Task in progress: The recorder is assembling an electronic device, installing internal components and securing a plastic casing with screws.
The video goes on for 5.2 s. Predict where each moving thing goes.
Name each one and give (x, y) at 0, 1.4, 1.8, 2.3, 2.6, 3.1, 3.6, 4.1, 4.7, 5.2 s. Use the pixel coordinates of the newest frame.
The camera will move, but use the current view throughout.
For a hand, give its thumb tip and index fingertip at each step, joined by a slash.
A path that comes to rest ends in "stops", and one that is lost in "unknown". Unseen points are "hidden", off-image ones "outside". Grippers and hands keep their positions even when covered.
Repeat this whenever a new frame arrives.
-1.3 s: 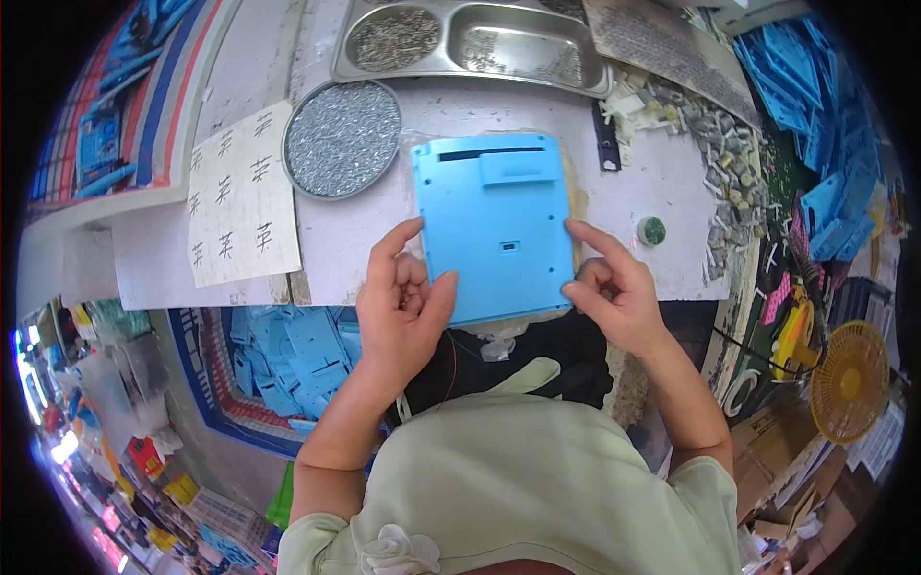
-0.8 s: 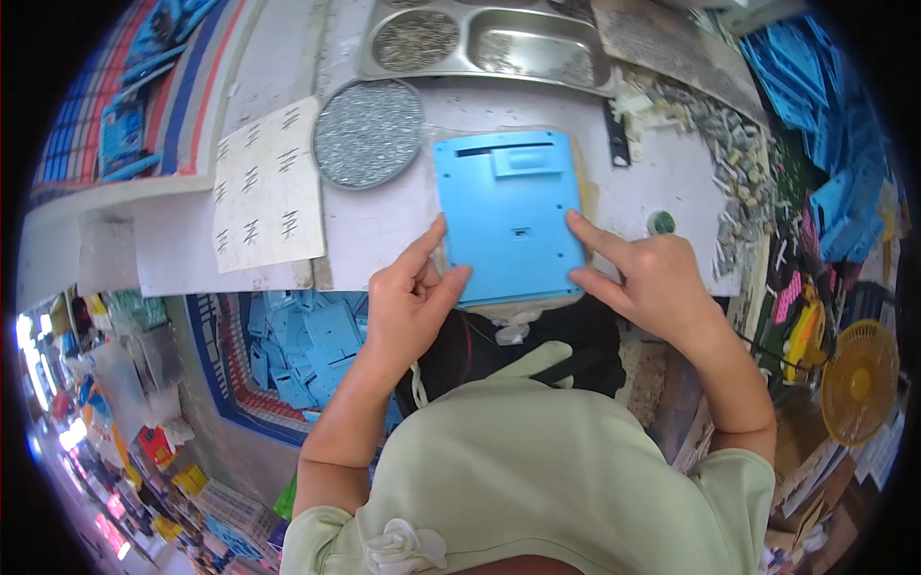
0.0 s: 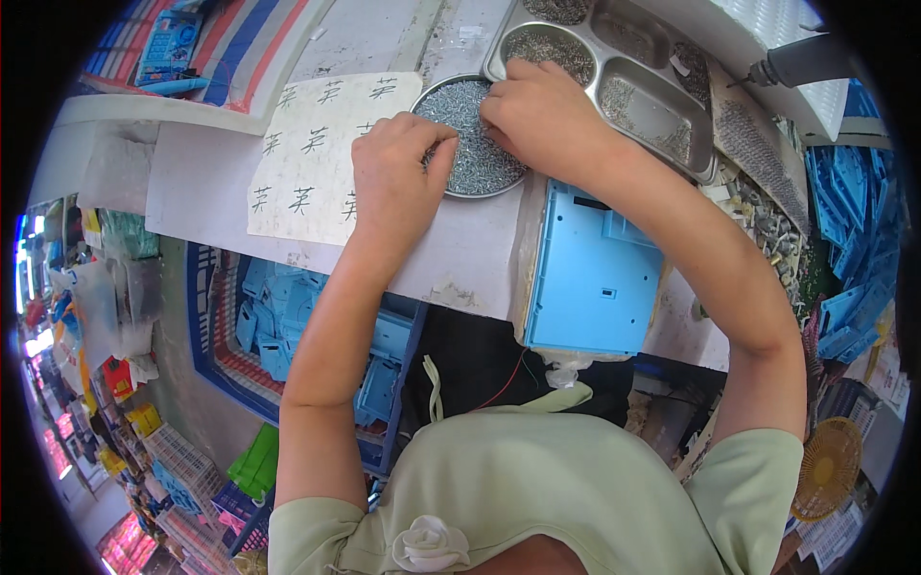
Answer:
grey electric screwdriver: (802, 60) (802, 60) (802, 60) hidden hidden hidden hidden hidden hidden (789, 133)
left hand: (452, 142)/(449, 138) (548, 214)/(546, 205) (540, 211)/(544, 201) (543, 219)/(546, 207) (530, 210)/(538, 198) (629, 280)/(640, 272) (609, 272)/(634, 262) (618, 330)/(629, 318) (471, 163)/(464, 134) (469, 141)/(464, 135)
right hand: (499, 126)/(502, 119) (662, 199)/(670, 193) (661, 209)/(672, 199) (706, 258)/(715, 250) (717, 269)/(726, 263) (711, 279)/(722, 271) (711, 282)/(720, 275) (728, 245)/(732, 237) (830, 173)/(827, 155) (832, 127)/(799, 63)

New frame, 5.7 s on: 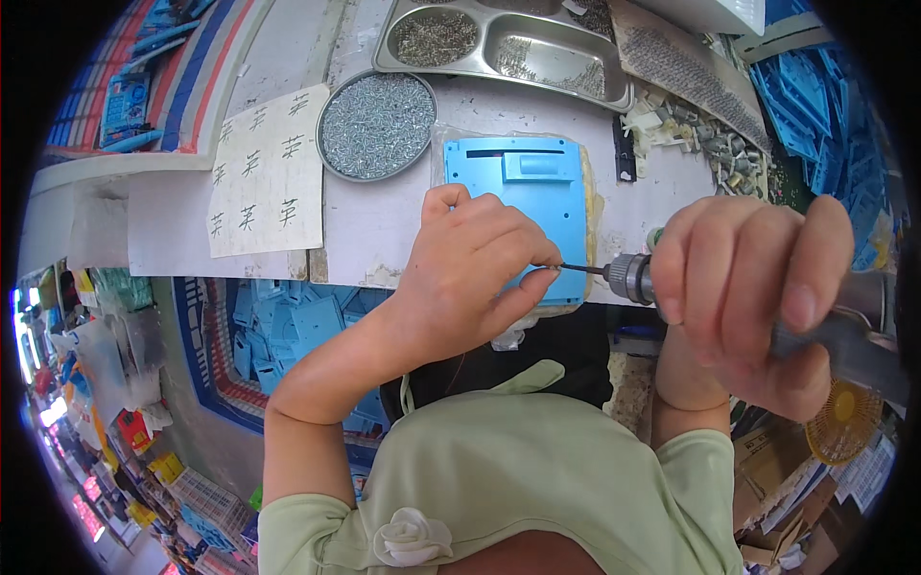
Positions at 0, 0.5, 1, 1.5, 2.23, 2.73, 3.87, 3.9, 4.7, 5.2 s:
grey electric screwdriver: (763, 309) (777, 260) (748, 349) (723, 384) (752, 262) (748, 146) (692, 104) (691, 95) (669, 115) (678, 154)
left hand: (535, 271)/(546, 263) (537, 287)/(534, 283) (521, 270)/(520, 261) (528, 272)/(526, 262) (525, 274)/(533, 258) (526, 279)/(535, 262) (408, 154)/(403, 140) (390, 140)/(385, 129) (398, 139)/(385, 142) (460, 211)/(440, 203)
right hand: (803, 406)/(805, 300) (734, 312)/(702, 232) (693, 366)/(689, 310) (601, 380)/(632, 355) (646, 292)/(673, 262) (653, 113)/(664, 122) (562, 51)/(521, 45) (545, 32)/(503, 30) (460, 90)/(496, 93) (519, 133)/(477, 84)

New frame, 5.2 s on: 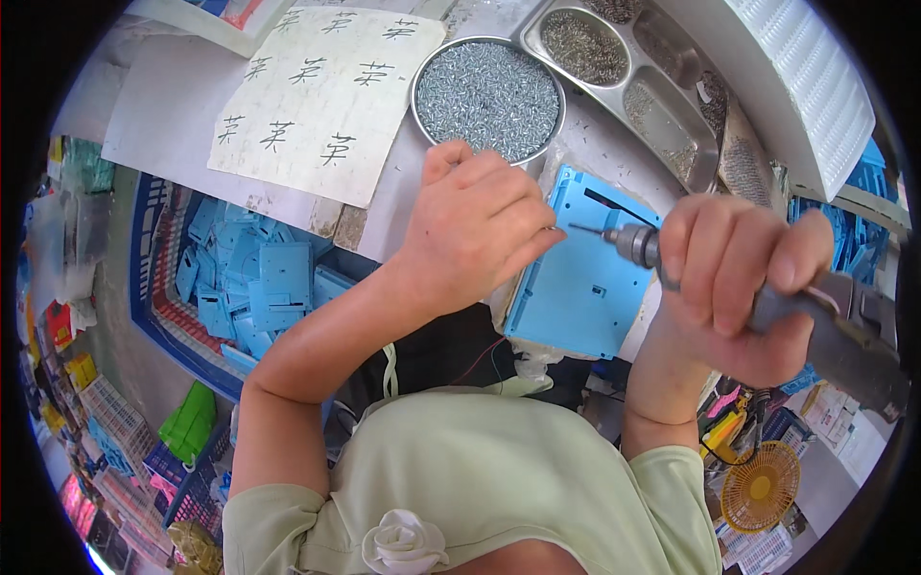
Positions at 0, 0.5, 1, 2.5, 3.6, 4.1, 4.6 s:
grey electric screwdriver: (763, 299) (758, 371) (738, 383) (731, 396) (745, 462) (774, 370) (764, 411)
left hand: (547, 239)/(542, 228) (537, 267)/(545, 254) (522, 292)/(524, 280) (537, 334)/(537, 322) (569, 287)/(600, 281) (576, 296)/(602, 284) (600, 262)/(617, 233)
right hand: (794, 343)/(780, 270) (775, 460)/(781, 387) (705, 444)/(710, 371) (770, 474)/(758, 410) (728, 500)/(757, 455) (765, 347)/(759, 316) (760, 413)/(755, 382)

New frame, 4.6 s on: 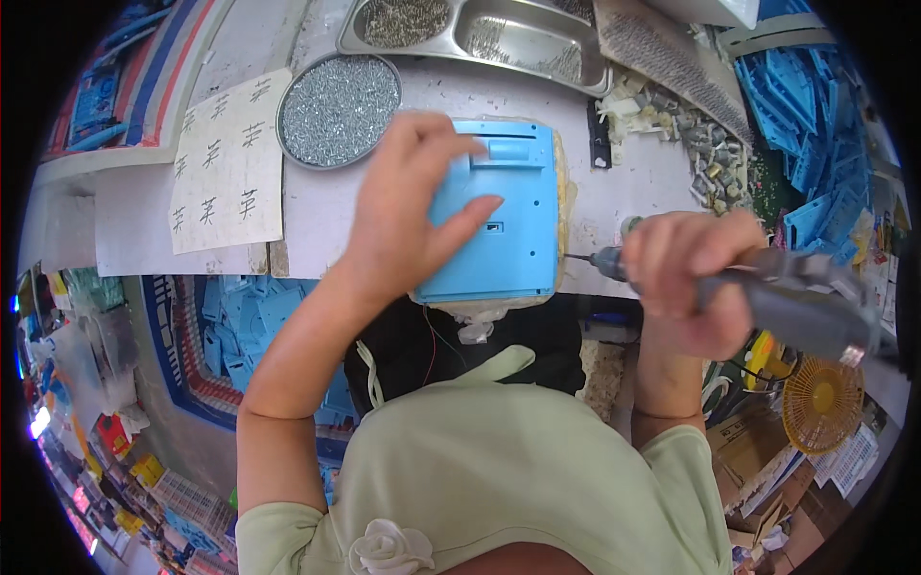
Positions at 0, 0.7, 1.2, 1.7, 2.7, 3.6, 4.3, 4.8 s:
closed blue plastic casing: (486, 213) (256, 369) hidden hidden hidden hidden hidden hidden
grey electric screwdriver: (741, 295) (802, 227) (752, 95) (813, 98) hidden hidden hidden hidden
open blue casing with circuit board: hidden hidden hidden hidden (478, 71) (486, 213) stops
left hand: (489, 197)/(487, 160) (256, 385)/(261, 399) (247, 69)/(244, 59) unknown
right hand: (736, 299)/(711, 257) (889, 269)/(869, 210) (698, 110)/(672, 36) (756, 142)/(771, 92) (506, 105)/(470, 75) (545, 182)/(576, 190) (545, 328)/(541, 323) (469, 301)/(466, 270)

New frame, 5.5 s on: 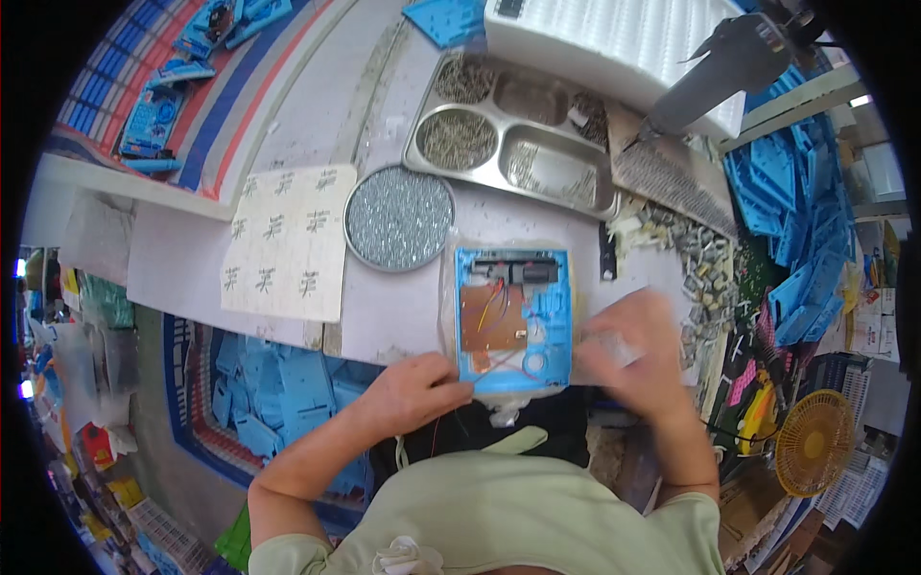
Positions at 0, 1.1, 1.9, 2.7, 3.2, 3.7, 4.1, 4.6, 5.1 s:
white plastic plunger button: hidden hidden hidden (677, 294) (670, 309) (588, 374) (613, 385) (625, 378) (579, 338)
small metal spring: hidden hidden hidden hidden (550, 158) (555, 376) (584, 389) (596, 378) (557, 336)
left hand: (461, 405)/(466, 393) (468, 403)/(470, 390) (461, 398)/(467, 387) (587, 185)/(585, 179) (556, 174)/(557, 163) (537, 374)/(557, 371) (554, 329)/(553, 324) (548, 339)/(546, 329) (524, 320)/(528, 312)
right hand: (583, 350)/(595, 330) (794, 141)/(792, 132) (564, 367)/(565, 348) (682, 295)/(681, 292) (670, 318)/(674, 309) (582, 389)/(598, 364) (608, 398)/(615, 371) (622, 390)/(627, 361) (589, 351)/(601, 331)

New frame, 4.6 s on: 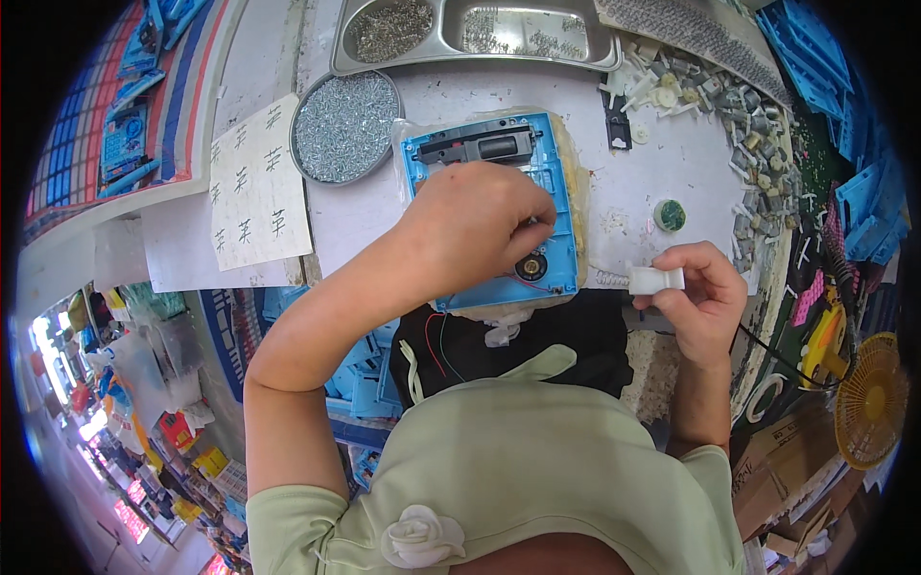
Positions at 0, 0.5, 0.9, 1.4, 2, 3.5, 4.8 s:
white plastic plunger button: (655, 280) (585, 227) (538, 223) (527, 224) (541, 224) stops
small metal spring: (612, 280) (551, 228) hidden hidden hidden hidden hidden
small silver motor: hidden hidden hidden hidden hidden (765, 204) (743, 205)
left hand: (541, 232)/(537, 220) (500, 212)/(501, 201) (500, 218)/(494, 207) (504, 217)/(496, 207) (485, 205)/(484, 194) (423, 220)/(415, 206) (708, 83)/(693, 72)
right hand: (647, 298)/(654, 257) (600, 244)/(608, 215) (563, 241)/(564, 211) (555, 243)/(553, 219) (556, 244)/(550, 217) (750, 189)/(754, 180) (723, 221)/(744, 177)

